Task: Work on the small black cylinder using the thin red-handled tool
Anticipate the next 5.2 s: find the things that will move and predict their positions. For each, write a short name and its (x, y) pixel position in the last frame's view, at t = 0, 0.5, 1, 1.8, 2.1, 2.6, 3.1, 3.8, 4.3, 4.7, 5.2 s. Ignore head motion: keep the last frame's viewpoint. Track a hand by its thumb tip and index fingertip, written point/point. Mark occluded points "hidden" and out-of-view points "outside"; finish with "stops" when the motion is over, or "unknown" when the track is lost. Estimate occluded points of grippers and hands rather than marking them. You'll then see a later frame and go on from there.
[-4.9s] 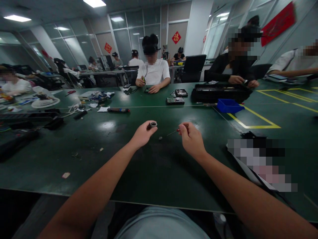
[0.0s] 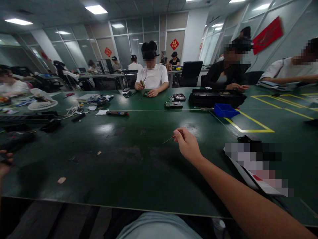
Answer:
small black cylinder with silver rim: hidden (25, 144) (112, 124) (158, 144) (157, 139) stops

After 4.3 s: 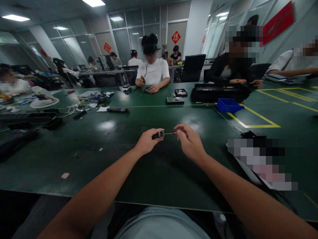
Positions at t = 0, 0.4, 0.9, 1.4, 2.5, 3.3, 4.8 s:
right hand: (178, 130)/(174, 130) (178, 126)/(176, 129) (181, 123)/(180, 129) (182, 124)/(179, 127) (178, 130)/(173, 127) (183, 123)/(178, 128) (179, 126)/(176, 129)

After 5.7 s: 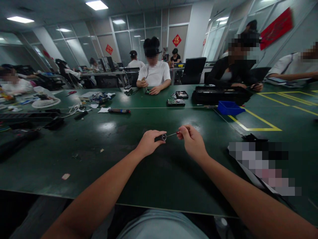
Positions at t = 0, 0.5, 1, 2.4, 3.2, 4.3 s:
small round metal insert: hidden hidden hidden (164, 139) (168, 147) hidden
left hand: (165, 142)/(167, 132) (163, 141)/(166, 132) (163, 141)/(166, 132) (163, 143)/(166, 134) (163, 138)/(163, 130) (166, 146)/(167, 142)

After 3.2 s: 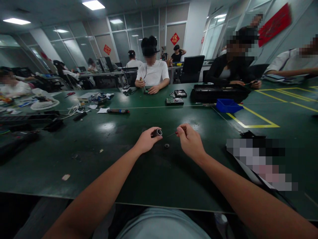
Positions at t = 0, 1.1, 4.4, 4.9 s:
small black cylinder with silver rim: (157, 133) (160, 141) hidden hidden
small black cylinder with silver rim: hidden hidden (45, 137) (126, 128)
left hand: (161, 137)/(161, 129) (165, 144)/(165, 141) (50, 132)/(52, 126) (127, 126)/(131, 118)

